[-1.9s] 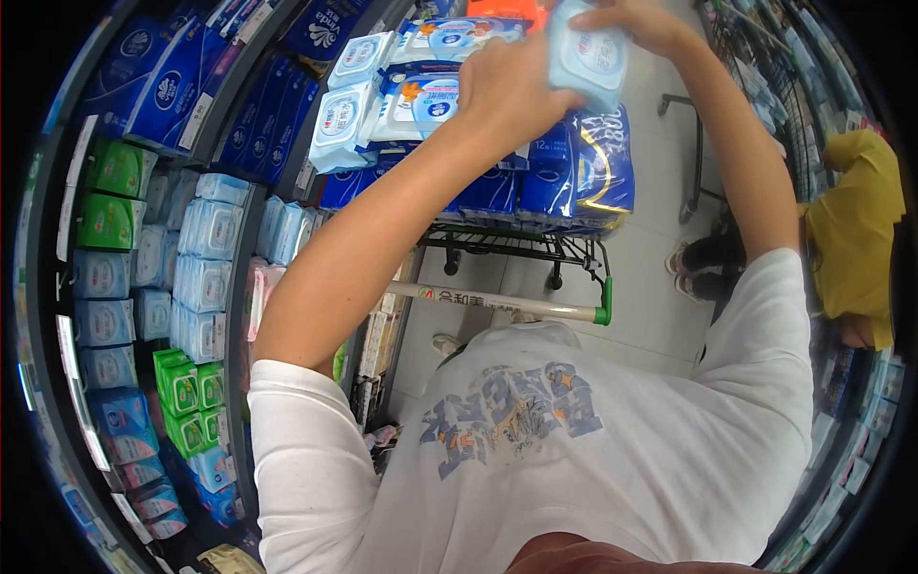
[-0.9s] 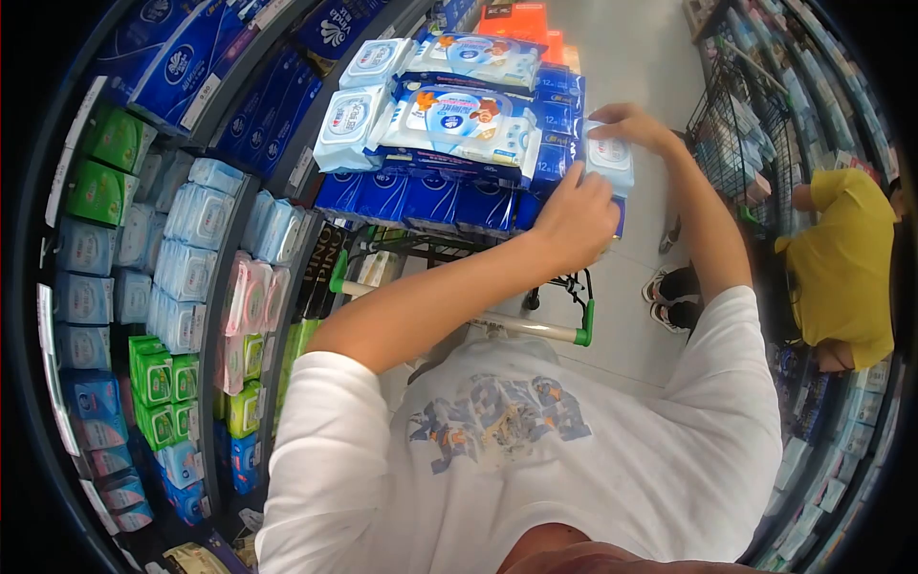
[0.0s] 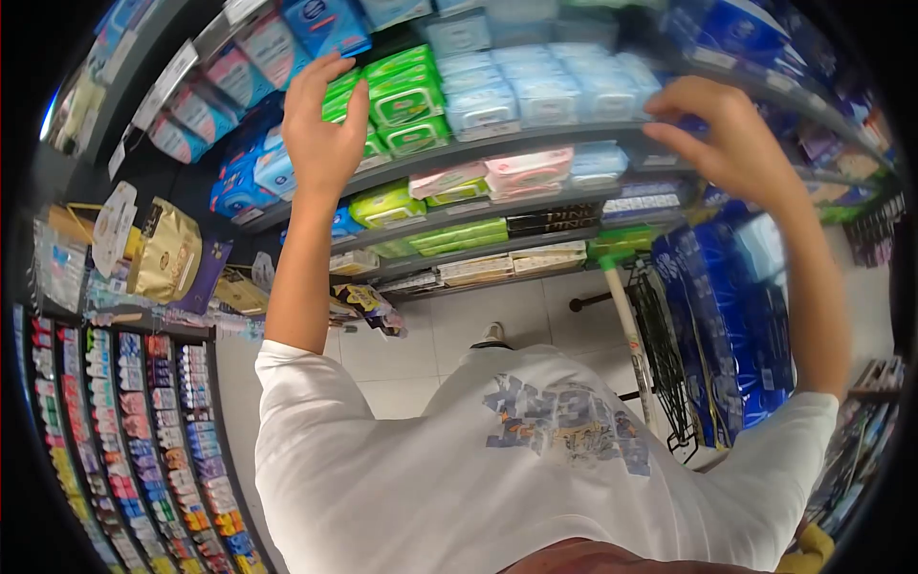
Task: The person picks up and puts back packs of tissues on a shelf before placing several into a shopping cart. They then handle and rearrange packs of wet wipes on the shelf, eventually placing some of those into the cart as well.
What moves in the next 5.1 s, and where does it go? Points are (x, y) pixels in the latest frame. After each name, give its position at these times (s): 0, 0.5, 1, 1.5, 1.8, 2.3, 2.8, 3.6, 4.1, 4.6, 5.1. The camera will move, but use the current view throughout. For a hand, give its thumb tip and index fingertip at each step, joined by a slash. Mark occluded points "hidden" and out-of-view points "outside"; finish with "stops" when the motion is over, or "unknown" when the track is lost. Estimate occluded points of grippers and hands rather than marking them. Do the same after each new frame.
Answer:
green wet wipes pack: (406, 100) (394, 99) (394, 97) (464, 105) (629, 169) (706, 283) (709, 290) (818, 234) (815, 219) stops
left hand: (360, 82)/(345, 60) (375, 121)/(356, 79) (378, 118)/(366, 80) (455, 121)/(449, 78) (610, 181)/(626, 139) (721, 266)/(721, 243) (724, 272)/(726, 250) (829, 229)/(817, 217) (816, 222)/(805, 215) (809, 217)/(803, 198) (618, 71)/(621, 46)
right hand: (658, 130)/(658, 109) (422, 106)/(402, 63) (423, 108)/(414, 75) (507, 125)/(511, 94) (643, 204)/(674, 175) (721, 298)/(735, 299) (723, 309)/(735, 308) (839, 237)/(832, 257) (830, 198)/(829, 203) (825, 205)/(826, 214) (724, 113)/(733, 96)

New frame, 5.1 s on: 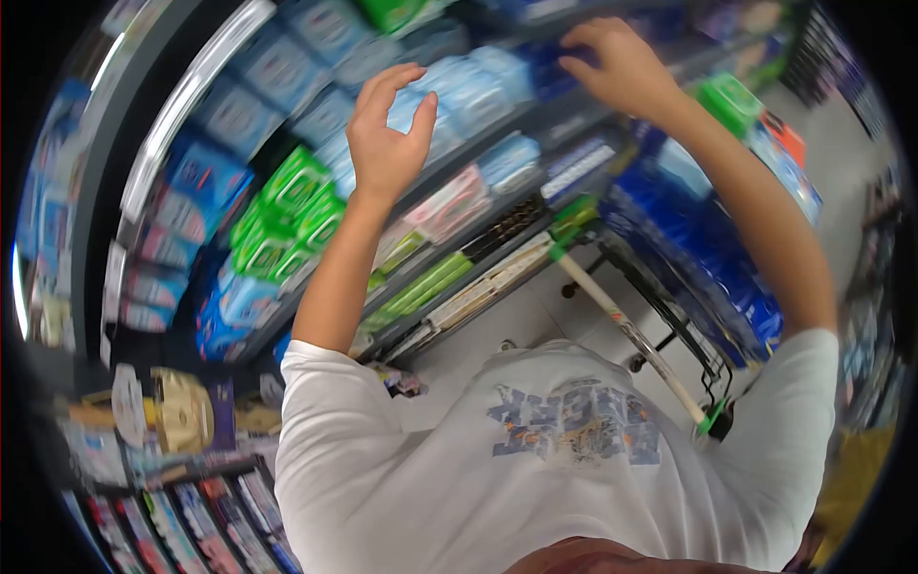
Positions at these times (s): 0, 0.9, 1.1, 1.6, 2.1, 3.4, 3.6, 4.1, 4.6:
green wet wipes pack: (294, 182) (289, 183) (291, 180) (444, 112) (677, 110) (712, 141) stops
left hand: (432, 97)/(421, 73) (282, 206)/(261, 180) (287, 203)/(266, 179) (431, 136)/(411, 98) (664, 98)/(642, 95) (630, 111)/(616, 88) (501, 109)/(491, 84) (269, 244)/(250, 233) (257, 274)/(228, 255)
right hand: (569, 60)/(571, 36) (309, 182)/(287, 161) (311, 179)/(289, 160) (478, 127)/(454, 82) (691, 93)/(700, 75) (682, 104)/(691, 89) (571, 116)/(575, 101) (337, 194)/(333, 179) (270, 250)/(252, 232)

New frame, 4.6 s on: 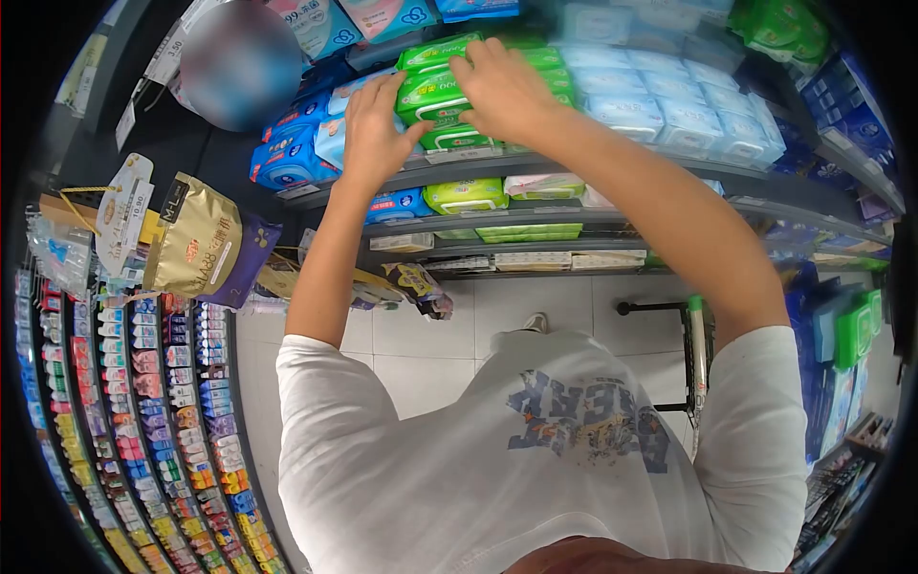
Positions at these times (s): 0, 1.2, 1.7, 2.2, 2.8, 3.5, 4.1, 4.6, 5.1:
green wet wipes pack: (436, 98) (871, 359) hidden (869, 382) (874, 376) stops
green wet wipes pack: (435, 56) (435, 56) (435, 56) (435, 56) (435, 56) (435, 56) (440, 66) (621, 108) (874, 379)
left hand: (426, 123)/(404, 76) (857, 363)/(890, 338) unknown

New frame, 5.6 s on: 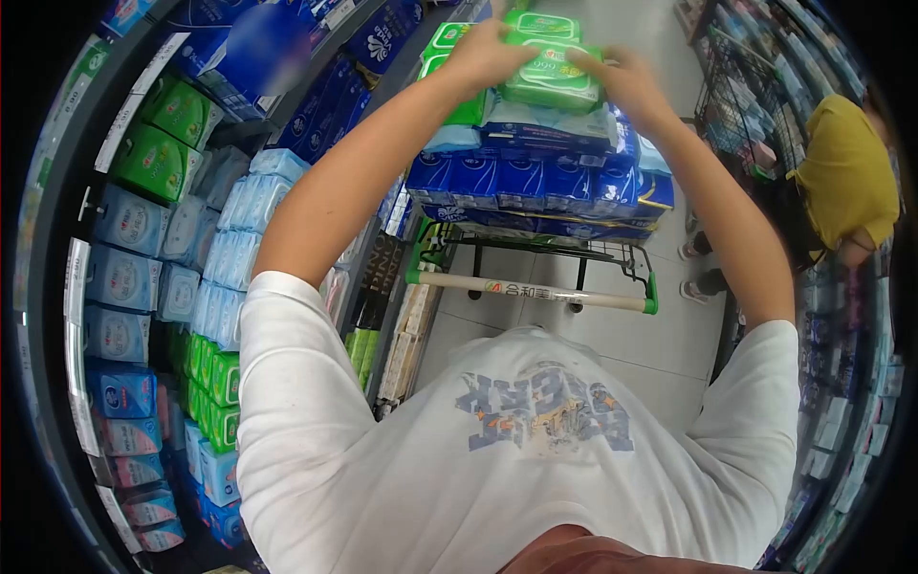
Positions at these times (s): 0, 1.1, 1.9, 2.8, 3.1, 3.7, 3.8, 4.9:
green wet wipes pack: (552, 75) (514, 84) stops
left hand: (541, 55)/(513, 34) (421, 341)/(423, 337) (396, 363)/(392, 361) (392, 341)/(381, 342) (361, 366)/(353, 368) (359, 324)/(351, 323) (357, 299)/(352, 298) (658, 200)/(646, 194)
right hand: (571, 58)/(588, 60) (534, 267)/(535, 268) (458, 288)/(461, 276) (451, 290)/(442, 274) (447, 288)/(438, 273) (442, 295)/(430, 273) (438, 301)/(428, 276) (653, 157)/(661, 152)

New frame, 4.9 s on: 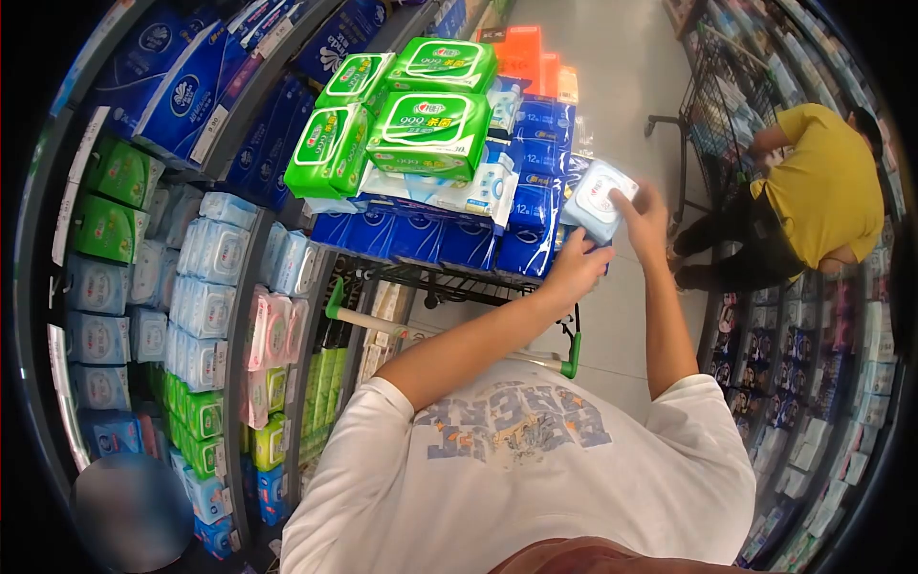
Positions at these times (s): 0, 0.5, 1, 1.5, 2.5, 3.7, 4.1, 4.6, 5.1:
light blue wet wipes pack: (600, 201) (655, 238) (299, 308) (166, 357) stops
green wet wipes pack: (328, 149) (328, 149) (328, 149) (328, 149) (328, 149) (322, 156) (320, 170) (262, 233) (195, 381)
left hand: (612, 249)/(603, 235) (626, 293)/(608, 239) (301, 360)/(266, 295) (179, 374)/(165, 378) (159, 378)/(141, 384) (297, 184)/(295, 182) (292, 195)/(312, 200) (242, 269)/(252, 251) (184, 406)/(172, 383)
right hand: (613, 193)/(625, 184) (690, 265)/(714, 254) (337, 329)/(353, 249) (174, 360)/(161, 329) (173, 337)/(159, 313) (334, 127)/(347, 113) (323, 125)/(344, 117) (232, 193)/(264, 176) (179, 379)/(179, 346)

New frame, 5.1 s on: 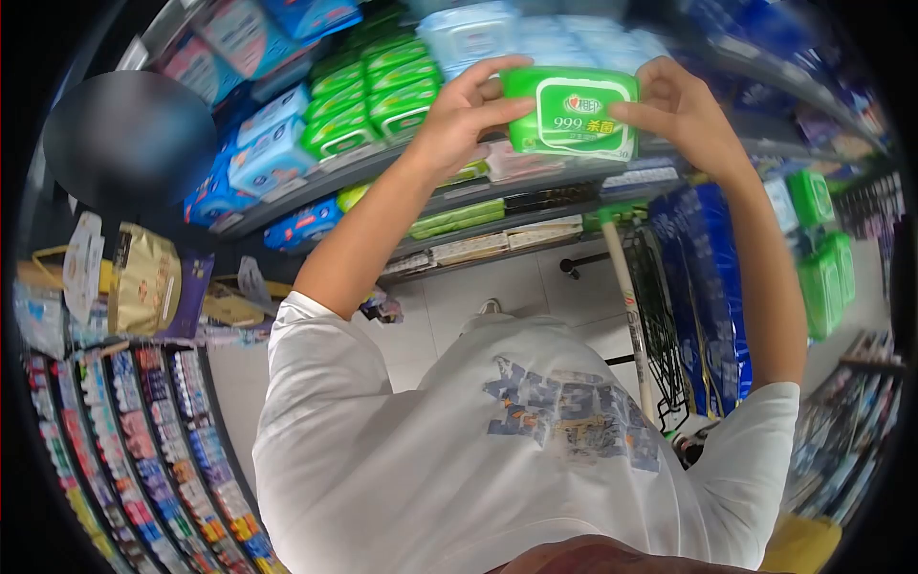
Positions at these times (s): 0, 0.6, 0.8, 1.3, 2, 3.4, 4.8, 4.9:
green wet wipes pack: (571, 115) (333, 85) (327, 82) stops
green wet wipes pack: (822, 293) (822, 293) (822, 293) (822, 293) (822, 293) (783, 238) (321, 102) (320, 103)
left hand: (524, 103)/(526, 69) (302, 103)/(295, 78) (299, 98)/(294, 77) (296, 99)/(282, 82) (674, 134)/(686, 127) (781, 235)/(778, 184) (310, 127)/(287, 104) (307, 125)/(286, 102)
right hand: (613, 106)/(633, 93) (348, 86)/(355, 46) (341, 79)/(349, 42) (370, 90)/(372, 53) (721, 168)/(723, 150) (796, 272)/(783, 262) (332, 119)/(357, 78) (331, 119)/(357, 83)

